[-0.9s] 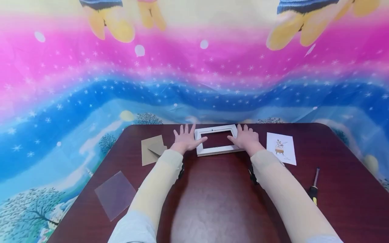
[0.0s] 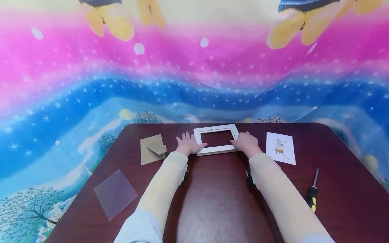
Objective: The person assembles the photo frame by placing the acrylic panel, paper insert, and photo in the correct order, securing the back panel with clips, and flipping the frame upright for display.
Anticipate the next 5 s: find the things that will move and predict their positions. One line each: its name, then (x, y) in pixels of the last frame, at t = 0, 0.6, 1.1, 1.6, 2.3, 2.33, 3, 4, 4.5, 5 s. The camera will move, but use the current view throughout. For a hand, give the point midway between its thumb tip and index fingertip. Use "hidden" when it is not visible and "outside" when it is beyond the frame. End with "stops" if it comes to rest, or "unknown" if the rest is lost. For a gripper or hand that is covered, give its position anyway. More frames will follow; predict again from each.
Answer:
white picture frame: (217, 139) (217, 139) (216, 139) (216, 139) (218, 137) (218, 137) (223, 140) (221, 149) (220, 151) (219, 153)
right hand: (239, 139) (239, 143) (238, 144) (238, 142) (242, 141) (241, 141) (249, 143) (245, 143) (242, 142) (239, 140)

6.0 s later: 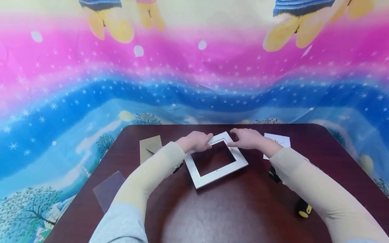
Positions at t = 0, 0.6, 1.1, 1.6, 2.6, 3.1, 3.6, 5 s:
white picture frame: (215, 159) (217, 164) (216, 161) (229, 157) (233, 169) (230, 168) (228, 170) (227, 174)
left hand: (212, 144) (219, 149) (219, 145) (195, 137) (205, 168) (202, 157) (205, 150) (211, 152)
right hand: (232, 140) (228, 148) (230, 147) (247, 144) (257, 163) (252, 165) (251, 174) (247, 176)

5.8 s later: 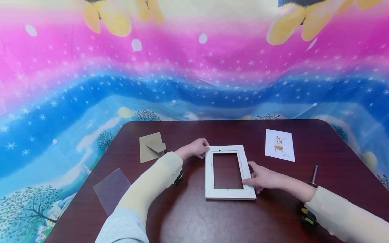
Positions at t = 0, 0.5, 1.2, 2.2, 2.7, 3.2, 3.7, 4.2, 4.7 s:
left hand: (212, 149) (211, 149) (204, 150) (110, 172) (105, 178) (107, 179) (112, 182) (110, 182) (109, 183)

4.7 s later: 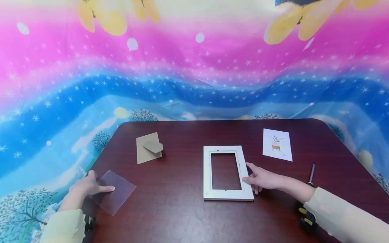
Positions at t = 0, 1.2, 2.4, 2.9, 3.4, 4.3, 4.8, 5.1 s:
clear acrylic panel: (112, 192) hidden (126, 163) (159, 150) (184, 146) (217, 148) (222, 156) (223, 159)

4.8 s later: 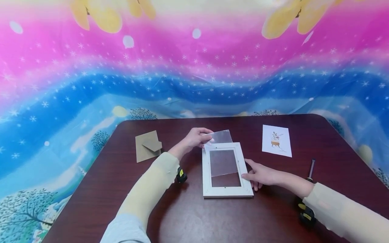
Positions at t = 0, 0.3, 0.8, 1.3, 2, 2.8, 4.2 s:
clear acrylic panel: (221, 153) (222, 156) (224, 161) (224, 165) (225, 167) stops
left hand: (215, 135) (217, 138) (219, 143) (220, 148) (221, 150) (222, 152) (214, 142)

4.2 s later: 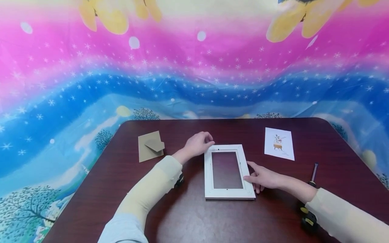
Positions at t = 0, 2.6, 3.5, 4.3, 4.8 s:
left hand: (216, 143) (211, 150) stops
right hand: (247, 170) (291, 137) (290, 136) (292, 142) unknown

